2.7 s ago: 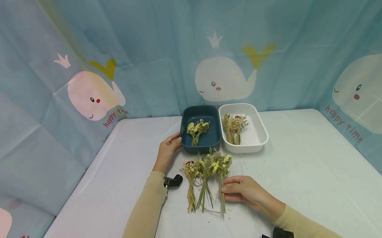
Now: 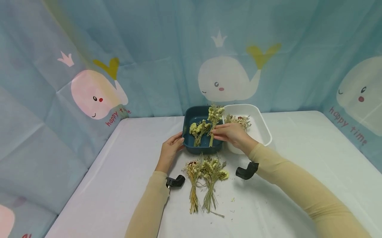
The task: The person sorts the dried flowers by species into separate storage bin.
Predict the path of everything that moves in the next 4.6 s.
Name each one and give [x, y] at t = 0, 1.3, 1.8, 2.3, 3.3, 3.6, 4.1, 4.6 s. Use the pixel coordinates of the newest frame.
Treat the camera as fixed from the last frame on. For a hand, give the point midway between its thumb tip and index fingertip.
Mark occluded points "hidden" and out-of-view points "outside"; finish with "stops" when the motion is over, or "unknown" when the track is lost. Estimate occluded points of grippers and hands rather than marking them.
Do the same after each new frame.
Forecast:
yellow dried flower bunch: [214, 123] [199, 125] [197, 128] stops
right hand: [209, 128] [192, 130] [190, 134] [191, 135] [208, 154] [214, 165] [216, 177] [215, 185]

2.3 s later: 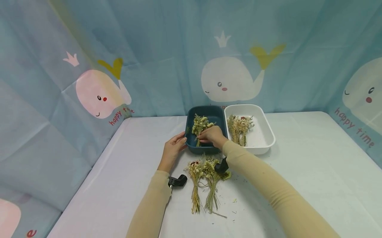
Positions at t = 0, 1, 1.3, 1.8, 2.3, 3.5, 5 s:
right hand: [193, 135] [210, 154] [216, 165] [218, 178] [217, 185] [211, 186] [211, 181]

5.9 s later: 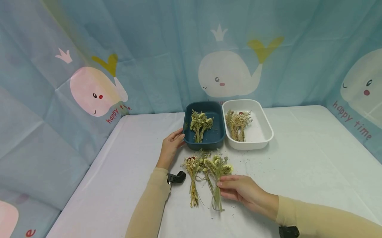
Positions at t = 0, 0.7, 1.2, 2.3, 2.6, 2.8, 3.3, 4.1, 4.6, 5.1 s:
full yellow dried flower bunch: [218, 179] [220, 164] [218, 147] [212, 129] [210, 126] [210, 123] [207, 116] [207, 115] [205, 120] [203, 124]
right hand: [213, 184] [215, 167] [213, 152] [208, 133] [206, 129] [205, 127] [203, 119] [202, 115] [200, 120] [197, 125]

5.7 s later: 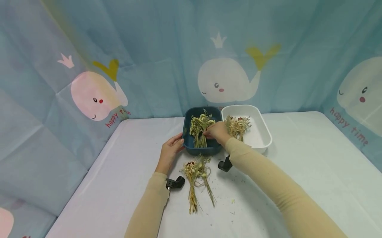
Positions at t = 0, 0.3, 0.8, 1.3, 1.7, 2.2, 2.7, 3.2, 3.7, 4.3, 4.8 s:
right hand: [199, 131] [200, 130] [200, 139] [202, 151] [205, 161] [205, 170] [207, 175] [205, 181] [200, 185] [196, 187] [195, 188]

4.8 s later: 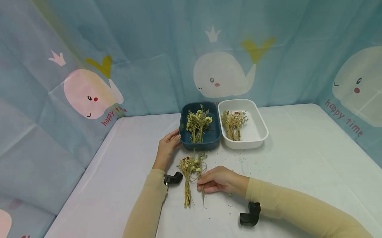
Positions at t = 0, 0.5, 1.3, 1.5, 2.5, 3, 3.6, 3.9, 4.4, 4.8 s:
thin yellow dried flower bunch with twine: [200, 175] [202, 173] [212, 172] [215, 170] [218, 170] [222, 168] [226, 164] [227, 161] [225, 152] [220, 144]
tan dried flower bunch with red bloom: [187, 178] [188, 178] [194, 178] [195, 178] [195, 176] [200, 176] [202, 176] [203, 176] [209, 181] [209, 181]
right hand: [192, 184] [196, 183] [209, 183] [211, 183] [216, 182] [219, 179] [223, 175] [223, 172] [222, 163] [216, 155]

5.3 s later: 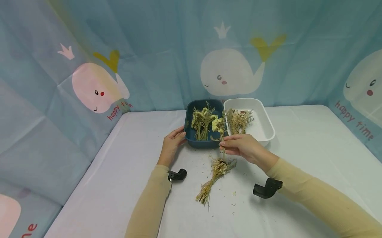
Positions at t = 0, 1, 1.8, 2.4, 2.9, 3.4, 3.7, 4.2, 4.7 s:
thin yellow dried flower bunch with twine: [221, 132] [209, 118] [202, 119] stops
right hand: [217, 142] [203, 125] [196, 125] [197, 128] [203, 129] [210, 152] [213, 163] [213, 175] [210, 186]

